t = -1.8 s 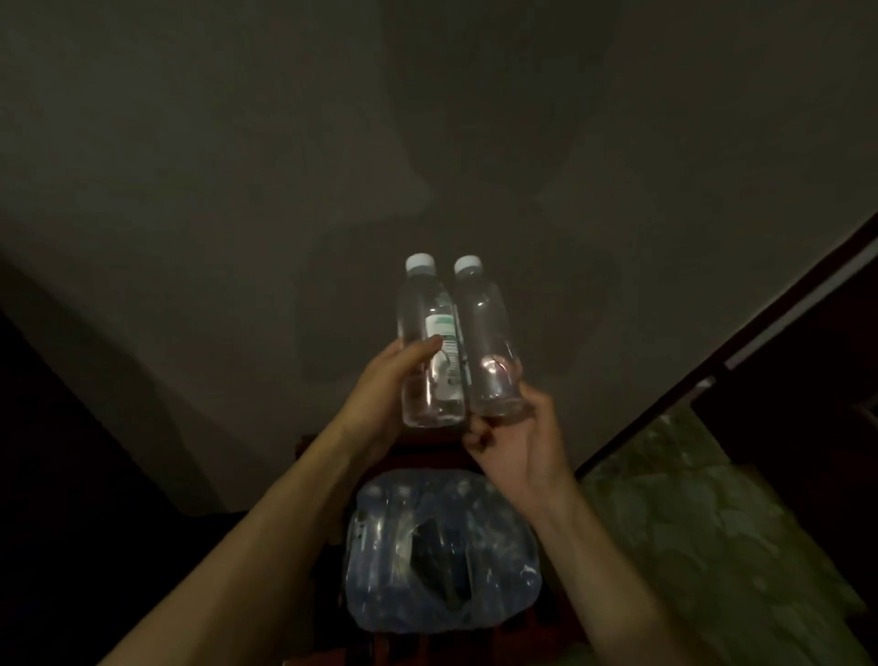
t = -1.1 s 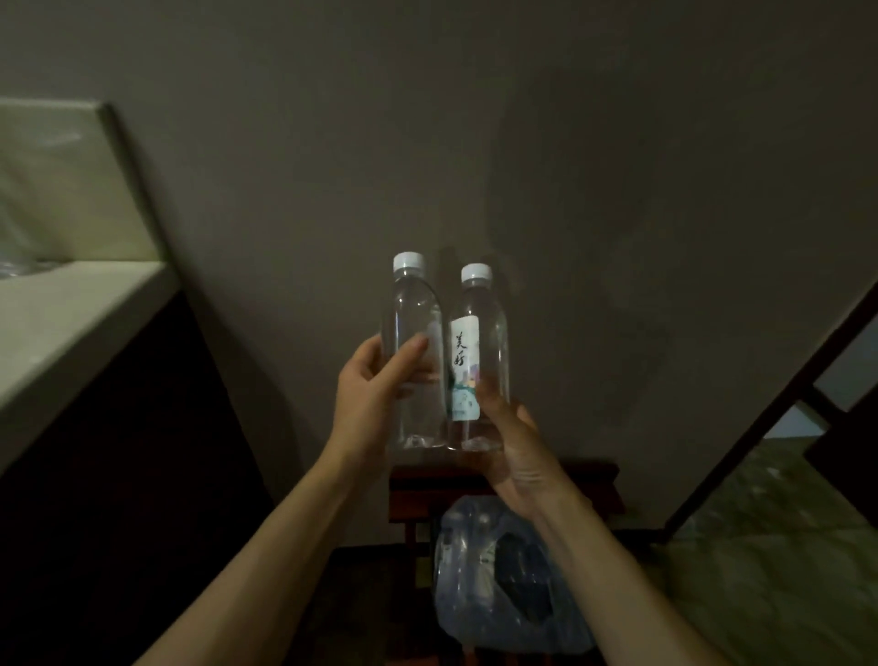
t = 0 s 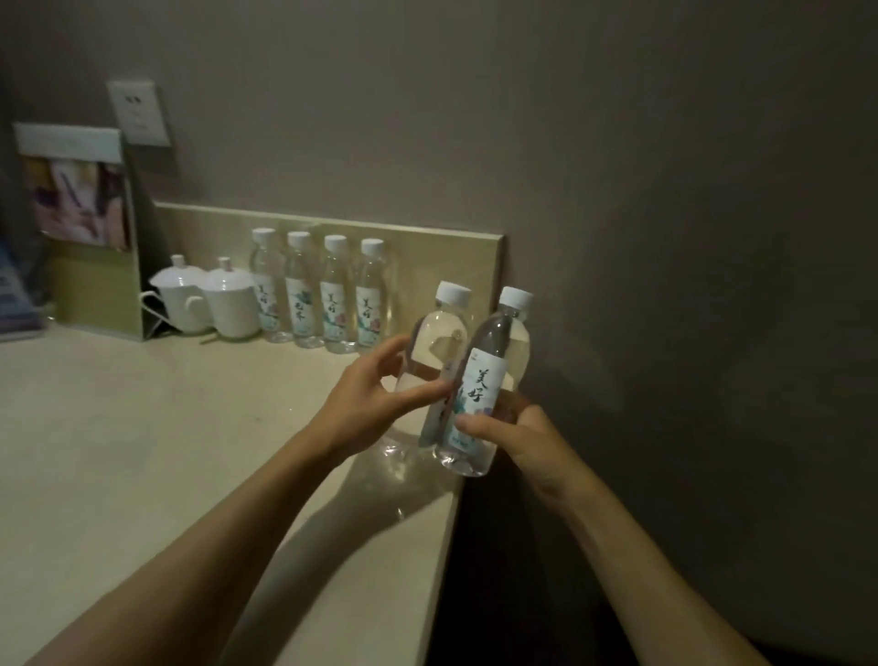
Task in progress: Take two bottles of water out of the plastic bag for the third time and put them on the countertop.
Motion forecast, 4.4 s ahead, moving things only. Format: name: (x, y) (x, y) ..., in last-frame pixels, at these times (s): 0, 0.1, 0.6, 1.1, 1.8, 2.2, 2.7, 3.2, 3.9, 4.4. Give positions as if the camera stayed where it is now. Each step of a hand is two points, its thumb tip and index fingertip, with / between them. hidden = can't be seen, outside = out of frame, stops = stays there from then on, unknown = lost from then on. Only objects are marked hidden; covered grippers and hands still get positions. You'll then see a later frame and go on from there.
clear water bottle with white cap: (428, 373) (407, 371) (374, 344) (364, 339) (377, 336) (381, 332) (389, 324) (399, 313) (407, 305) (410, 302)
clear water bottle with white cap: (486, 383) (468, 376) (425, 356) (419, 352) (421, 346) (423, 341) (430, 330) (435, 319) (445, 311) (447, 309)
left hand: (456, 383)/(447, 338) (431, 379)/(425, 335) (372, 358)/(379, 316) (369, 377)/(379, 333) (388, 387)/(358, 358) (386, 385)/(363, 363) (393, 373)/(376, 361) (403, 358)/(384, 345) (411, 346)/(389, 334) (412, 343)/(391, 332)
right hand: (458, 424)/(457, 399) (441, 420)/(442, 399) (412, 399)/(408, 360) (389, 394)/(414, 363) (388, 391)/(443, 377) (399, 388)/(437, 377) (405, 376)/(444, 363) (410, 361)/(449, 351) (421, 353)/(455, 342) (427, 350)/(460, 335)

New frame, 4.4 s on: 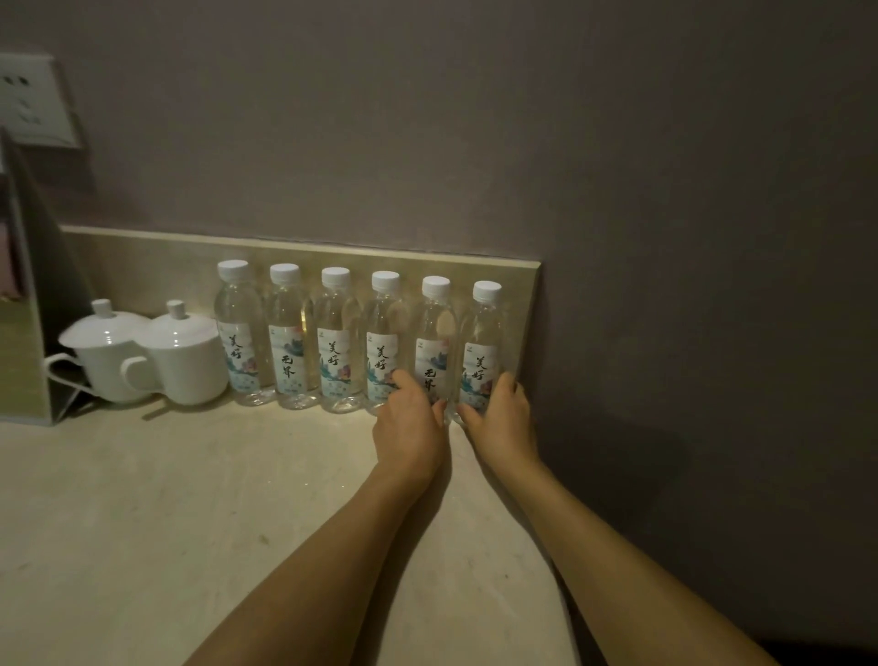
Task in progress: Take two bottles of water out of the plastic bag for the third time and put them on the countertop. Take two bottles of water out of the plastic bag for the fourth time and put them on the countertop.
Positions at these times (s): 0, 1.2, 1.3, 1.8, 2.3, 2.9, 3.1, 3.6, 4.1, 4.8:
left hand: (440, 396)/(411, 384) (438, 398)/(408, 386) (437, 400)/(408, 389) (470, 384)/(454, 386) (751, 426)/(708, 434) outside outside outside outside outside
right hand: (458, 403)/(493, 380) (461, 403)/(501, 384) (468, 406)/(505, 386) (509, 405)/(528, 395) (795, 459)/(802, 469) outside outside outside outside outside

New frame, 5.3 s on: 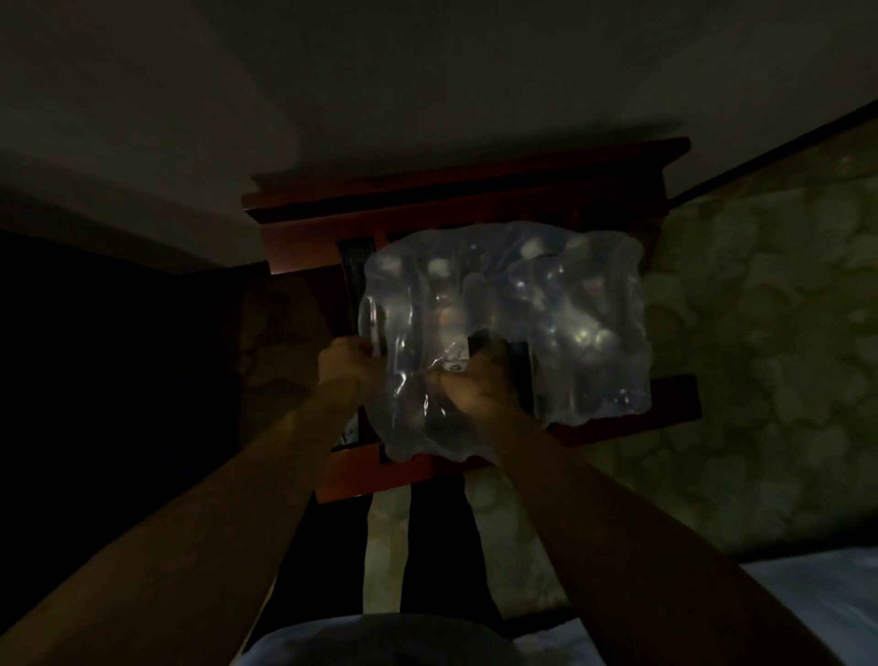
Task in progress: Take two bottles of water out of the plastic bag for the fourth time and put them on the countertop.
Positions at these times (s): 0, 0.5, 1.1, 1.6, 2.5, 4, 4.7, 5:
clear water bottle with white cap: (375, 330) (381, 326) (370, 329) (322, 371) (182, 190) hidden hidden hidden
clear water bottle with white cap: (447, 327) (441, 338) (463, 340) (478, 412) (272, 65) hidden hidden hidden
plastic bag of water bottles: (505, 341) (505, 338) (498, 343) (468, 344) (468, 344) (468, 344) hidden hidden
left hand: (377, 351)/(375, 354) (383, 366)/(366, 364) (388, 367)/(368, 379) (320, 342)/(312, 355) (94, 148)/(227, 176) unknown
right hand: (428, 361)/(463, 347) (424, 367)/(454, 366) (458, 340)/(475, 339) (478, 359)/(520, 375) outside/(434, 95) unknown

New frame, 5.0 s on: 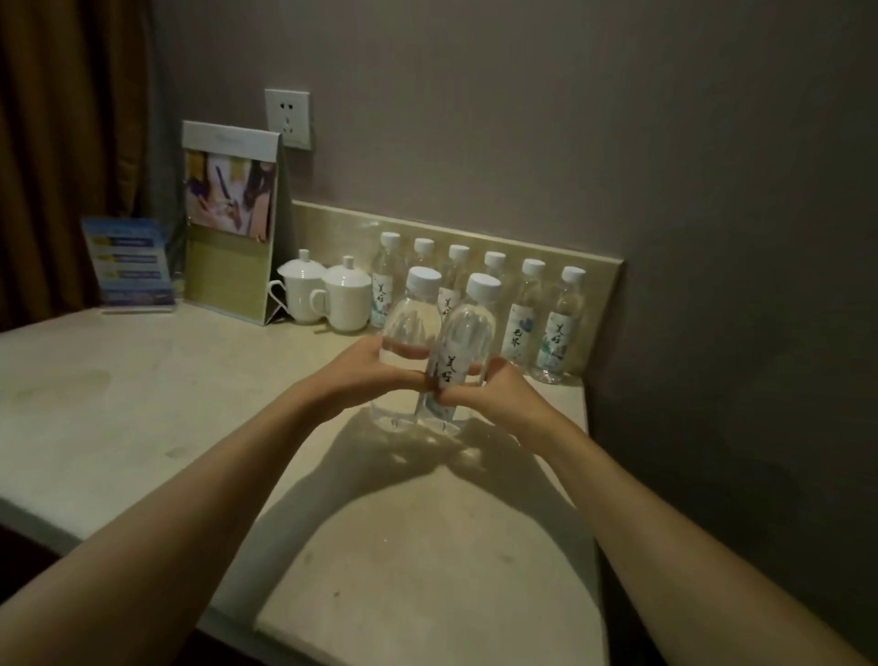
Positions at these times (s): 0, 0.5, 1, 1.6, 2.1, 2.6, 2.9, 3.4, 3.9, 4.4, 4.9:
clear water bottle with white cap: (407, 349) (369, 323) (365, 309) (375, 302) (382, 300) (386, 298) (387, 297) (394, 298) stops
clear water bottle with white cap: (461, 354) (414, 331) (404, 319) (415, 315) (421, 310) (426, 308) (425, 307) (430, 308) stops
left hand: (447, 383)/(444, 346) (374, 351)/(388, 318) (374, 336)/(387, 296) (381, 333)/(378, 300) (385, 335)/(373, 317) (389, 331)/(373, 316) (389, 331)/(374, 316) (394, 329)/(381, 314) stops
right hand: (446, 404)/(434, 372) (388, 369)/(406, 334) (374, 346)/(405, 314) (381, 347)/(427, 323) (387, 339)/(437, 326) (394, 334)/(444, 325) (394, 332)/(440, 324) (400, 335)/(444, 325) (400, 332)/(449, 328) (399, 337)/(433, 335) (397, 336)/(443, 330)

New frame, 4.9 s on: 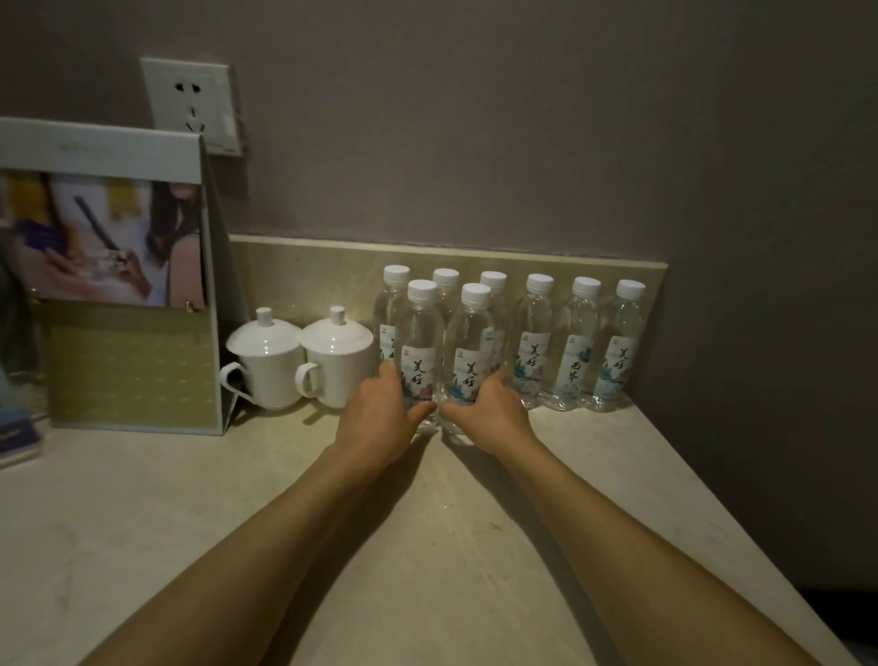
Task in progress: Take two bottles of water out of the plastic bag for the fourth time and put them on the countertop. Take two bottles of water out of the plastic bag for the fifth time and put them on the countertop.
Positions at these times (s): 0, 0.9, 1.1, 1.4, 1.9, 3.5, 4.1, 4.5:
left hand: (433, 398)/(401, 374) (445, 395)/(420, 412) (511, 392)/(494, 429) (725, 423)/(706, 468) outside outside unknown
right hand: (435, 404)/(479, 378) (494, 410)/(515, 400) (564, 400)/(567, 397) (852, 427)/(839, 444) outside outside outside outside

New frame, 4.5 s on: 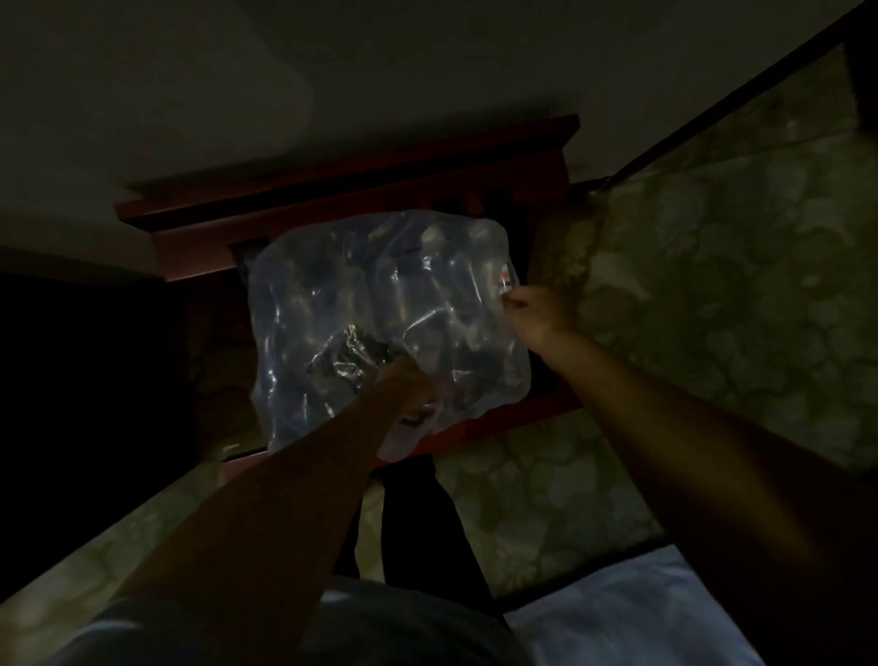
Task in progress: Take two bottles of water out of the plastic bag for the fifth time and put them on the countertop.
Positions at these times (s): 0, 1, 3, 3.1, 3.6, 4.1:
left hand: (429, 390)/(417, 378) (423, 362)/(398, 364) (396, 373)/(369, 345) (399, 373)/(369, 346) (397, 371)/(365, 373) (387, 363)/(367, 354)
right hand: (503, 296)/(497, 304) (482, 316)/(493, 321) (515, 315)/(523, 312) (517, 307)/(528, 305) (501, 329)/(521, 292) (504, 320)/(498, 312)

